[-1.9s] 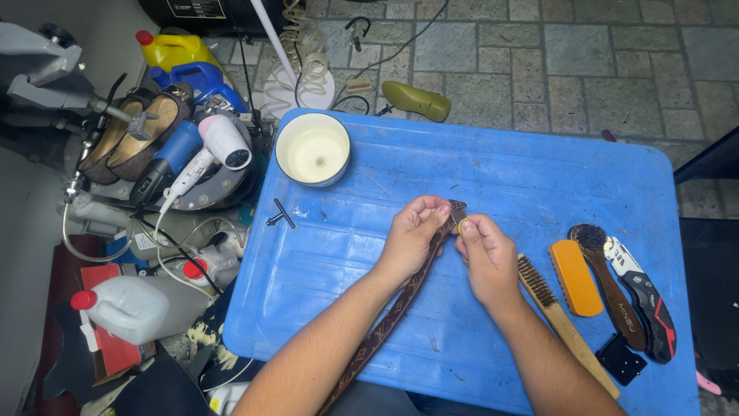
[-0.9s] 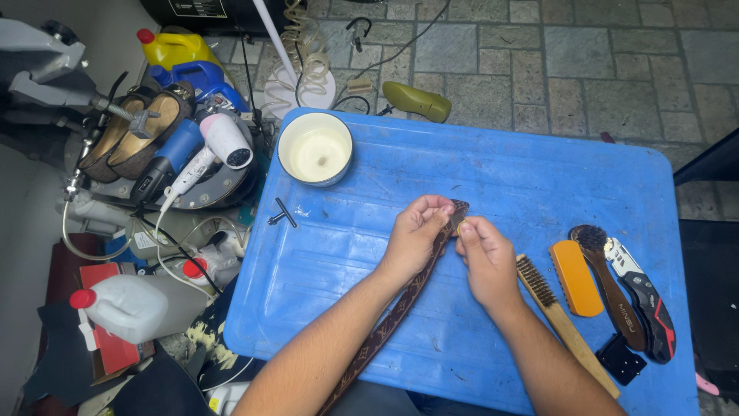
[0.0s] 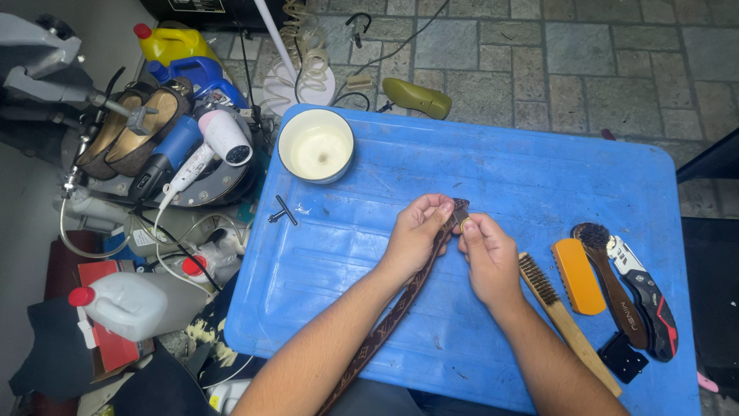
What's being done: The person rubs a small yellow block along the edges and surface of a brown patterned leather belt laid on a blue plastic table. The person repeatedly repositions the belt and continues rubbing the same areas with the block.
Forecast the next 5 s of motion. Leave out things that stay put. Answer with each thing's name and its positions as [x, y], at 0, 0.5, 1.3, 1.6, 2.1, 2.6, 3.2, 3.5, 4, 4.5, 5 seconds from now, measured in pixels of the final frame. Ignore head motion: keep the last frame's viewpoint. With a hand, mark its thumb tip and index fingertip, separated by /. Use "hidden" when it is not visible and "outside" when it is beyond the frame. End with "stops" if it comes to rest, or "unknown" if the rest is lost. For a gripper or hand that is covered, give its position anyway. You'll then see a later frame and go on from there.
small yellow scraper tool: [464, 221] [470, 221] [482, 217] [475, 219] [472, 219] [462, 225] [467, 219] [470, 216] [464, 220] [465, 218] [457, 224]
right hand: [468, 225]/[455, 231] [477, 219]/[463, 226] [482, 221]/[468, 220] [481, 222]/[466, 229] [474, 224]/[461, 231] [470, 229]/[457, 231] [469, 225]/[456, 230] [476, 220]/[463, 225] [466, 227]/[452, 231] [469, 223]/[456, 230] [461, 228]/[451, 235]

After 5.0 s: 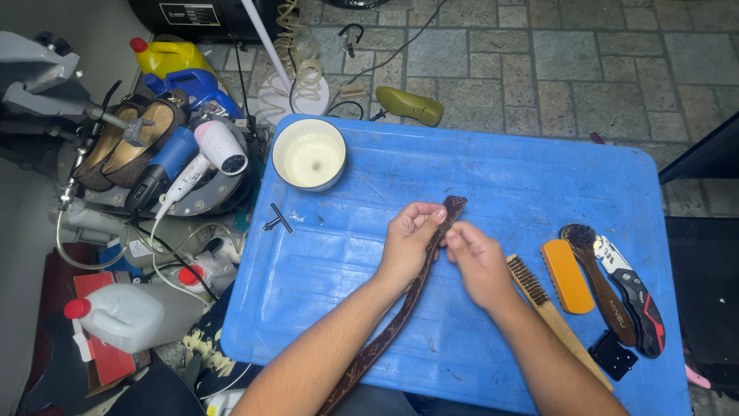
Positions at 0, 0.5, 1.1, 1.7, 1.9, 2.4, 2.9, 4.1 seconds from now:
brown patterned leather belt: [408, 307] [407, 306] [408, 305] [405, 306] [407, 306] [403, 308] [405, 309] [392, 309]

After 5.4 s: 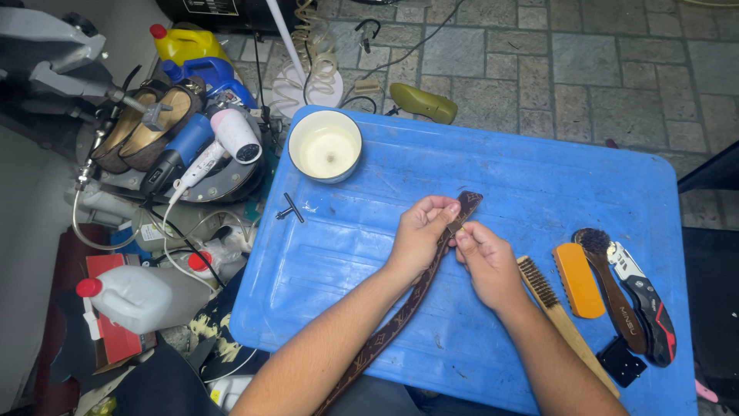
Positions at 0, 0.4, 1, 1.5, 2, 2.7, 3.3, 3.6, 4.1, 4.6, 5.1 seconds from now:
brown patterned leather belt: [411, 305] [414, 304] [408, 303] [403, 303] [403, 303] [404, 297] [415, 289] [410, 289] [413, 290] [411, 292] [409, 296]
small yellow scraper tool: [456, 230] [455, 230] [476, 222] [474, 220] [467, 226] [508, 275] [604, 295] [610, 250] [624, 215] [609, 227] [592, 258]
long wooden wire brush: [566, 327] [566, 327] [566, 327] [566, 327] [566, 327] [566, 327] [558, 291] [569, 259] [580, 231] [578, 226] [565, 226]
orange block brush: [578, 280] [578, 280] [578, 280] [578, 280] [578, 280] [578, 280] [575, 271] [577, 236] [581, 209] stops
dark wooden round-head brush: [613, 291] [613, 291] [613, 291] [613, 291] [613, 291] [613, 291] [589, 251] [580, 212] [572, 186] [565, 182] [571, 185]
black and red utility knife: [648, 302] [648, 302] [648, 302] [648, 302] [648, 302] [648, 302] [615, 249] [605, 209] [598, 179] [599, 175] [605, 180]
left hand: [455, 207]/[459, 208] [453, 206]/[456, 206] [452, 207]/[461, 207] [456, 211]/[458, 216] [453, 213]/[457, 218] [448, 209]/[447, 214] [466, 241]/[454, 219] stops
right hand: [462, 235]/[452, 242] [462, 233]/[451, 240] [481, 226]/[467, 231] [476, 224]/[463, 231] [470, 231]/[457, 236] [499, 278]/[500, 276] [544, 303]/[609, 292] [556, 269]/[611, 246] [577, 245]/[607, 190] [573, 239]/[611, 225] [579, 249]/[588, 251]

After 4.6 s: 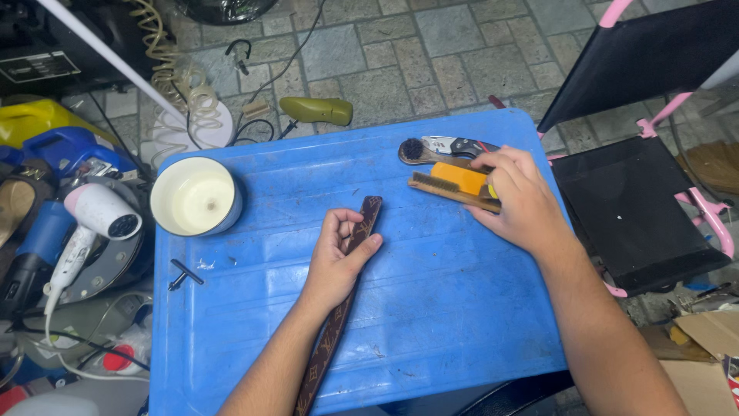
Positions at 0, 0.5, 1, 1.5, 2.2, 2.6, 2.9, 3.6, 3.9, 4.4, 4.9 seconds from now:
small yellow scraper tool: [492, 190] [487, 222] [475, 230] [463, 264] [438, 261] [392, 220] [388, 183] [401, 181] [404, 171] [396, 172] [405, 173]
long wooden wire brush: [468, 196] [458, 200] [462, 200] [473, 202] [473, 202] [475, 213] hidden hidden hidden hidden hidden
orange block brush: [460, 178] [464, 179] [464, 179] [464, 179] [464, 179] [464, 179] [471, 180] [476, 180] [476, 183] [467, 181] [467, 181]
dark wooden round-head brush: [446, 159] [452, 160] [452, 160] [452, 160] [452, 160] [452, 160] [464, 161] [463, 160] [462, 161] [455, 160] [455, 160]
left hand: [378, 239]/[363, 221] [378, 239]/[362, 220] [378, 239]/[363, 221] [377, 238]/[362, 219] [375, 238]/[361, 219] [375, 237]/[361, 219] [370, 234]/[354, 217] [366, 229]/[352, 214] [366, 229]/[351, 212] [364, 227]/[350, 212] [349, 218]/[354, 212]
right hand: [469, 209]/[491, 188] [476, 216]/[481, 217] [460, 220]/[470, 221] [436, 260]/[443, 252] [448, 260]/[434, 251] [398, 216]/[396, 206] [397, 177]/[393, 176] [407, 179]/[404, 177] [406, 175]/[398, 174] [400, 175]/[392, 171] [399, 174]/[395, 171]

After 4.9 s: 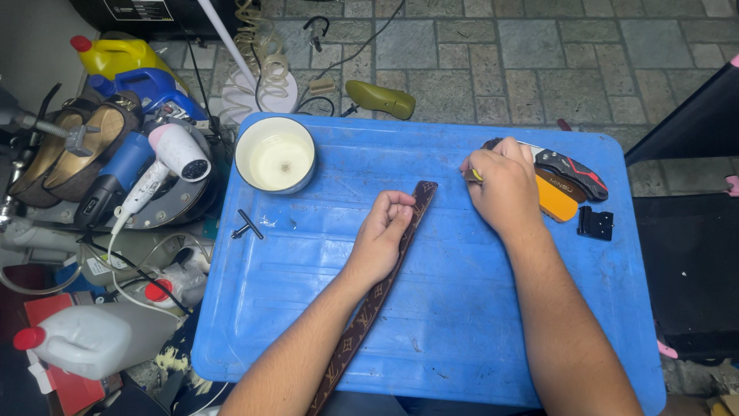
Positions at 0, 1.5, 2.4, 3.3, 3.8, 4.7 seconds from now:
small yellow scraper tool: [475, 174] [439, 238] [433, 230] [433, 228] [433, 227] [419, 243]
left hand: [409, 208]/[413, 204] [422, 214]/[424, 218] [426, 212]/[430, 217] stops
right hand: [467, 175]/[466, 170] [443, 230]/[432, 241] [439, 234]/[431, 246] [437, 236]/[430, 247] [438, 232]/[431, 245] [431, 242]/[423, 251]

